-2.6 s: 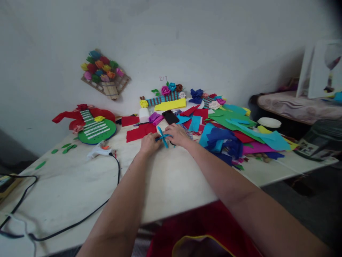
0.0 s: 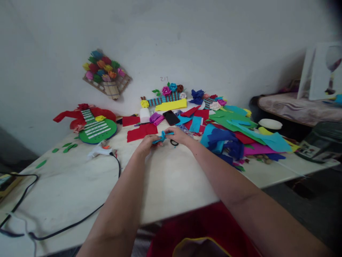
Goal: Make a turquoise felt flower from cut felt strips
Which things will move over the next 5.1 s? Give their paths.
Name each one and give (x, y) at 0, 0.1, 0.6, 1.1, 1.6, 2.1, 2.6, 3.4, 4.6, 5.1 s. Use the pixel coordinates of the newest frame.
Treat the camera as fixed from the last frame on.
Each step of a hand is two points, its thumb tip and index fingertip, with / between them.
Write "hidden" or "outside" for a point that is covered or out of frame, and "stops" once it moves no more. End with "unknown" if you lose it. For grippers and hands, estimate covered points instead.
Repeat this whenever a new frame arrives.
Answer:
turquoise felt flower: (162, 136) (162, 136) (162, 135) (162, 135) (164, 134) (164, 136) (157, 130) (163, 133) (162, 138) (161, 136)
left hand: (161, 138)/(162, 141) (160, 137)/(161, 140) (161, 136)/(161, 138) (161, 136)/(160, 139) (164, 136)/(162, 138) (163, 135)/(162, 138) (154, 133)/(156, 134) (161, 135)/(161, 136) stops
right hand: (166, 137)/(163, 134) (167, 135)/(163, 131) (164, 134)/(164, 135) (164, 132)/(167, 134) (164, 132)/(165, 131) (167, 125)/(166, 128) (162, 130)/(162, 132) (168, 130)/(170, 132) (164, 134)/(166, 135) (164, 135)/(164, 134)

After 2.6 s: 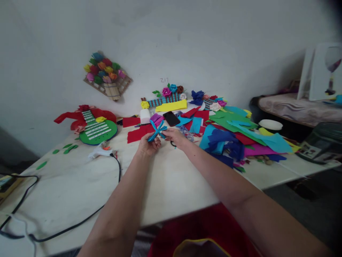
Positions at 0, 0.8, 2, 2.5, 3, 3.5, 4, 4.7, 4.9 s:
turquoise felt flower: (158, 131) (163, 134) (162, 138) (161, 136) (161, 138) stops
left hand: (155, 134)/(157, 135) (161, 136)/(161, 136) (161, 136)/(161, 137) (161, 137)/(159, 136) (163, 139)/(161, 138) stops
right hand: (163, 131)/(163, 133) (168, 131)/(170, 133) (165, 135)/(167, 136) (164, 136)/(164, 135) (165, 137)/(164, 135) (167, 130)/(167, 131) stops

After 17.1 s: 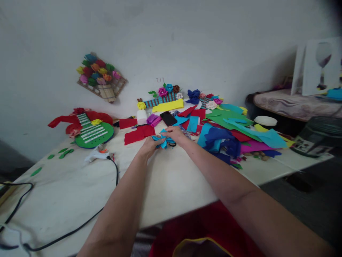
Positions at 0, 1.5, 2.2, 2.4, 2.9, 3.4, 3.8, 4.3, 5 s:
turquoise felt flower: (163, 139) (159, 133) (161, 140) (162, 141) (164, 141) (164, 141) (164, 141) (161, 138) (161, 138)
left hand: (166, 140)/(164, 141) (156, 134)/(157, 134) (160, 136)/(159, 137) (162, 137)/(162, 138) (160, 133)/(160, 139) (161, 135)/(162, 138) (163, 137)/(164, 139) (162, 137)/(161, 136) (161, 138)/(159, 137)
right hand: (161, 134)/(166, 137) (163, 133)/(163, 134) (165, 135)/(165, 137) (164, 136)/(165, 137) (165, 134)/(166, 136) (165, 135)/(165, 136) (164, 135)/(164, 135) (167, 129)/(167, 128) (166, 131)/(167, 132)

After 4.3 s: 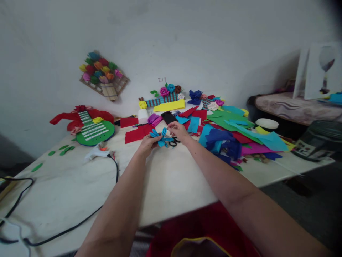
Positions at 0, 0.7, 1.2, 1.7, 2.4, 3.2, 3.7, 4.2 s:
left hand: (163, 137)/(162, 136) (162, 137)/(160, 137) (160, 136)/(159, 136) (160, 136)/(159, 136) (160, 136)/(158, 136) (161, 135)/(159, 136) (154, 127)/(156, 132) (158, 133)/(159, 137)
right hand: (168, 129)/(168, 127) (167, 131)/(167, 132) (166, 133)/(166, 133) (164, 134)/(164, 133) (165, 135)/(164, 133) (165, 136)/(164, 135) (165, 134)/(164, 135) (166, 138)/(164, 138)

